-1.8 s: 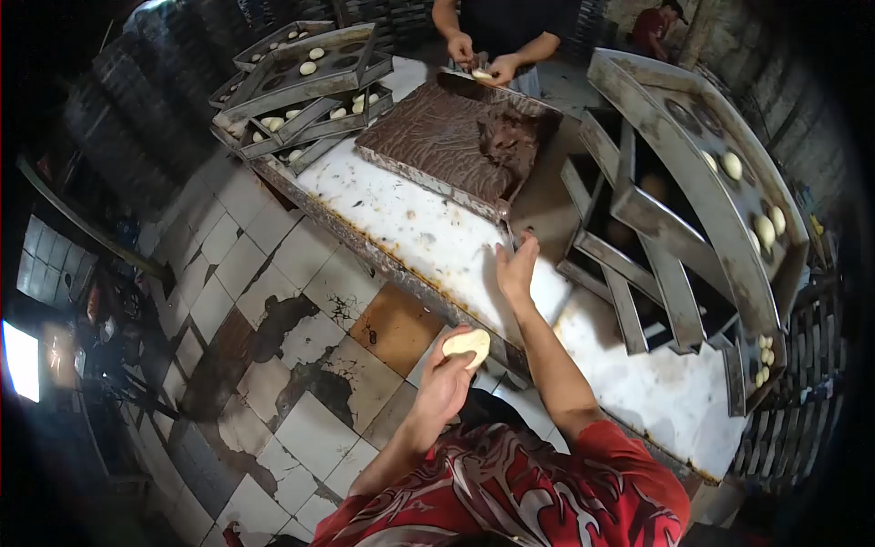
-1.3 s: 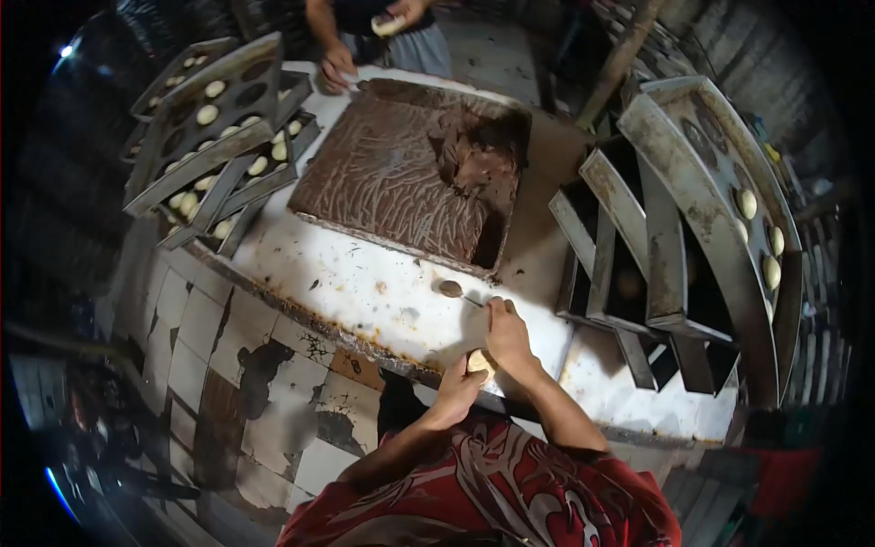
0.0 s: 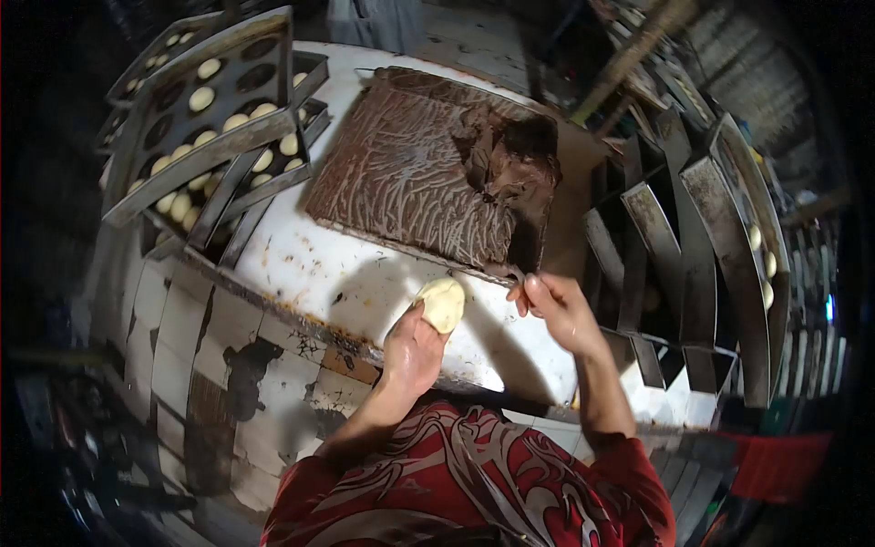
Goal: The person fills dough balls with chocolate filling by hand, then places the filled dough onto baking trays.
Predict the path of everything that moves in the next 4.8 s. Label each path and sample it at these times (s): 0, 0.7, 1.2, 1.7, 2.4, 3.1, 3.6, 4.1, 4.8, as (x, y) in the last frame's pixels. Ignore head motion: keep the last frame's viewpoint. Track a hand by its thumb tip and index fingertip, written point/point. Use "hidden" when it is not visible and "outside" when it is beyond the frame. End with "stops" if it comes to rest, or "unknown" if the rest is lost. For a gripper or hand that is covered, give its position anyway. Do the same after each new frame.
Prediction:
metal spoon: (511, 275) (535, 302) (535, 302) (535, 302) (535, 302) (535, 302) hidden hidden (529, 285)
pale dough ball: (440, 304) (496, 398) (590, 436) (659, 389) (709, 319) (754, 214) stops
pale dough ball: hidden hidden hidden hidden hidden hidden (735, 329) (706, 398) (524, 447)
left hand: (420, 302)/(444, 286) (519, 437)/(504, 384) (610, 452)/(614, 437) (675, 399)/(682, 388) (657, 407)/(662, 393) (641, 414)/(643, 402) (666, 415)/(665, 408) (678, 424)/(679, 413) (534, 448)/(519, 430)
right hand: (521, 282)/(515, 299) (551, 364)/(542, 357) (624, 458)/(626, 448) (682, 412)/(684, 404) (664, 395)/(666, 392) (783, 208)/(781, 205) (731, 332)/(729, 322) (700, 407)/(709, 400) (537, 313)/(537, 307)

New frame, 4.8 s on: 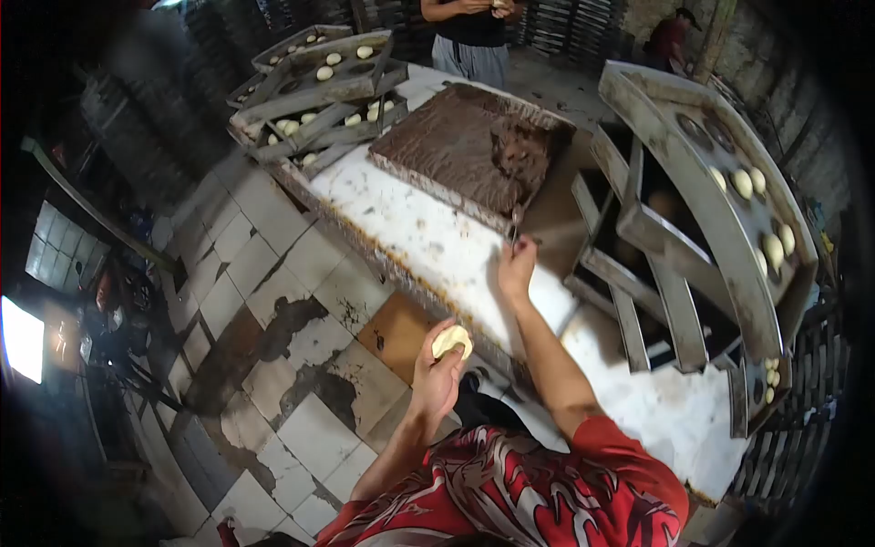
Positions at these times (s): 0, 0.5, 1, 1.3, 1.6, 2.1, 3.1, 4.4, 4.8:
metal spoon: (514, 230) (541, 159) (504, 170) (457, 169) (519, 225) (516, 237) stops
pale dough ball: (451, 343) (475, 229) (422, 174) (452, 176) (422, 195) (456, 310) (695, 419) hidden (667, 121)
left hand: (460, 348)/(452, 321) (472, 249)/(482, 231) (413, 172)/(432, 175) (423, 154)/(445, 151) (410, 170)/(416, 156) (440, 298)/(454, 272) (689, 426)/(699, 409) (603, 398)/(612, 382) (638, 416)/(646, 407)
right hand: (513, 248)/(516, 247) (537, 164)/(536, 174) (506, 168)/(505, 181) (466, 163)/(464, 177) (523, 231)/(521, 232) (469, 291)/(462, 288) (702, 450)/(701, 446) (773, 79)/(765, 72) unknown

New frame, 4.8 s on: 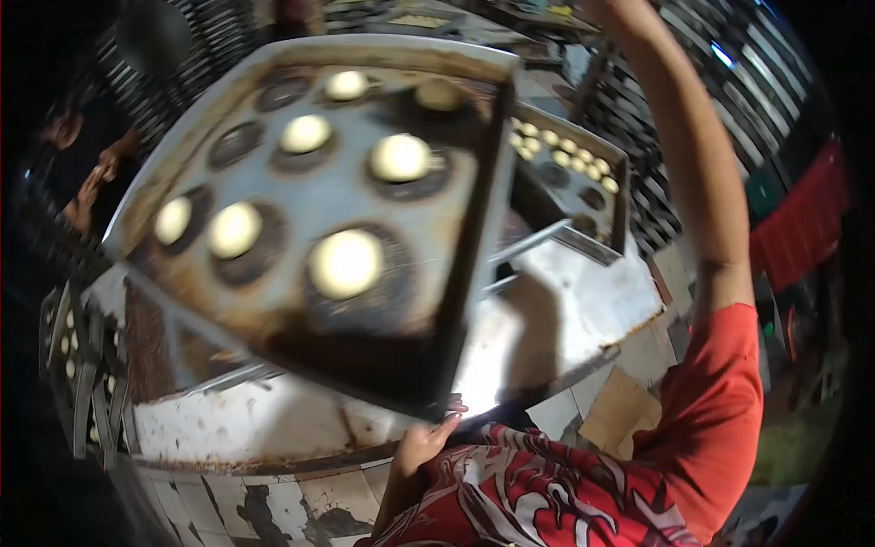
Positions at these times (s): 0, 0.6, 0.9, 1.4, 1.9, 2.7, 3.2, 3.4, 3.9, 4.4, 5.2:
metal spoon: (243, 372) (243, 372) (243, 372) (243, 372) (212, 408) (172, 392) (236, 371) (249, 380) stops
pale dough ball: hidden hidden (541, 298) (355, 528) (257, 448) (187, 381) (225, 436) (266, 468) (358, 462) (529, 338) hidden
left hand: (457, 416)/(459, 398) (534, 378)/(523, 369) (497, 421)/(504, 391) outside/(333, 538) (270, 454)/(259, 439) (137, 406)/(143, 390) (191, 454)/(189, 429) (241, 478)/(238, 455) (349, 481)/(344, 466) (545, 350)/(548, 329) (423, 432)/(420, 409)
right hand: outside (500, 160)/(505, 163) (543, 316)/(557, 291) (279, 466)/(282, 453) (213, 422)/(218, 421) (157, 406)/(158, 405) (229, 393)/(224, 385) (227, 465)/(233, 469) (369, 494)/(352, 486) (561, 307)/(556, 305) (562, 422)/(545, 417)

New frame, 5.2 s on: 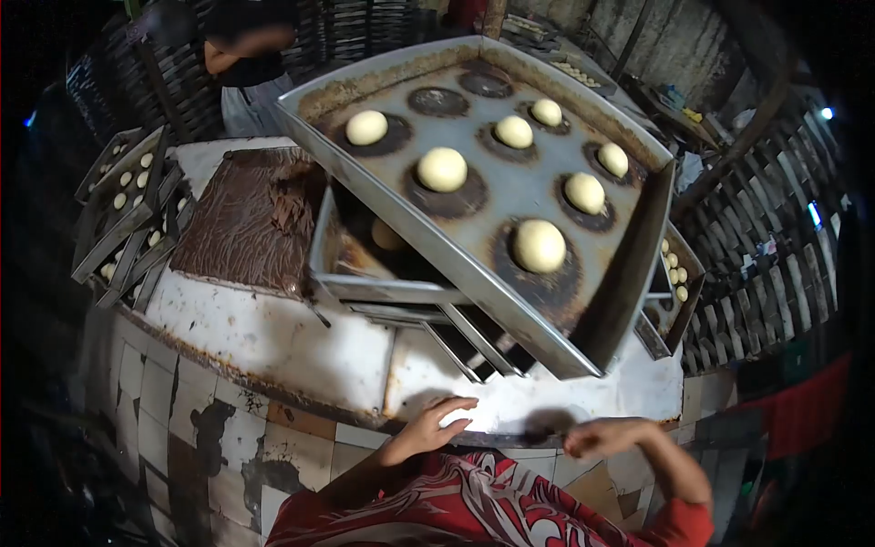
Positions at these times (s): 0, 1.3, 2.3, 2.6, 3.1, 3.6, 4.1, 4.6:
metal spoon: (314, 310) (314, 310) (314, 310) (314, 310) (297, 312) (283, 199) (218, 269) (304, 189)
pale dough ball: hidden hidden (526, 448) (359, 507) (273, 388) (201, 314) (191, 257) (221, 314)
left hand: (467, 423)/(475, 402) (505, 416)/(518, 403) (512, 456)/(520, 431) (362, 505)/(357, 483) (273, 388)/(270, 372) (194, 321)/(204, 305) (179, 255)/(192, 246) (206, 322)/(220, 307)
right hand: (582, 462)/(567, 454) (678, 405)/(679, 391) (543, 475)/(546, 464) (342, 478)/(339, 476) (291, 331)/(293, 328) (270, 217)/(273, 210) (209, 272)/(210, 268) (305, 218)/(301, 201)

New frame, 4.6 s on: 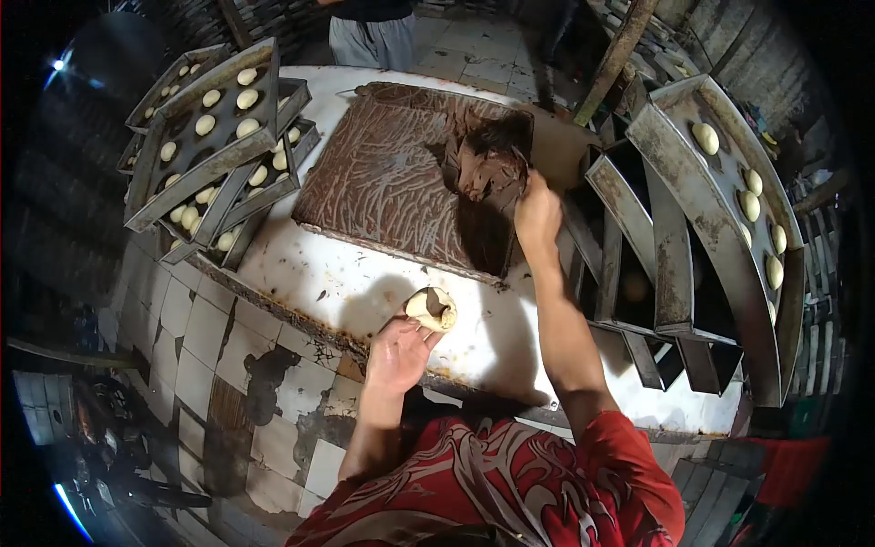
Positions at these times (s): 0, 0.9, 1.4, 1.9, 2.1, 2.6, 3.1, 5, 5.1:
metal spoon: (522, 161) (463, 260) (499, 267) (505, 288) (505, 288) (505, 288) (505, 288) hidden hidden
pale dough ball: (432, 309) (364, 238) (402, 295) (457, 364) (501, 387) (600, 422) hidden (727, 142) (727, 142)
left hand: (410, 320)/(423, 297) (318, 234)/(342, 219) (369, 308)/(392, 295) (463, 391)/(469, 361) (504, 410)/(508, 382) (610, 435)/(617, 416) (686, 403)/(697, 390) (639, 419)/(641, 408) (652, 415)/(653, 407)
right hand: (532, 199)/(530, 178) (478, 271)/(472, 263) (519, 289)/(517, 279) (507, 353)/(499, 341) (514, 404)/(512, 390) (634, 438)/(636, 430) (699, 407)/(699, 400) unknown

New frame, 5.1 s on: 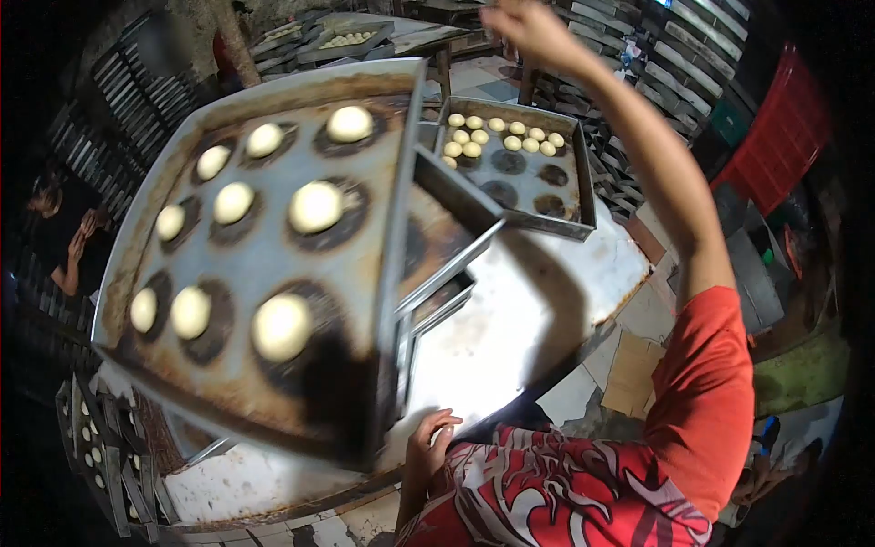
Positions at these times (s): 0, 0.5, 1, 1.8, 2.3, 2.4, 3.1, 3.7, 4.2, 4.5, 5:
metal spoon: hidden hidden hidden (246, 446) (200, 370) (213, 416) (173, 416) (174, 445) (203, 426) (220, 437) (212, 468)
pale dough ball: (547, 148) (541, 146) (500, 459) (299, 512) (228, 496) (214, 493) (178, 433) (175, 456) (156, 478) (182, 478) (253, 516)
left hand: (447, 426)/(448, 411) (520, 370)/(516, 367) (478, 454)/(485, 433) (305, 514)/(297, 507) (222, 505)/(222, 489) (206, 498)/(208, 485) (169, 436)/(170, 422) (165, 459)/(166, 446) (151, 486)/(152, 470) (175, 481)/(173, 466) (246, 524)/(224, 490)
right hand: (484, 27)/(495, 40) (529, 142)/(534, 145) (528, 479)/(528, 471) (247, 469)/(247, 466) (196, 388)/(201, 385) (207, 423)/(209, 420) (175, 428)/(178, 431) (183, 452)/(177, 450) (205, 434)/(205, 429) (224, 441)/(224, 434) (233, 511)/(237, 510)

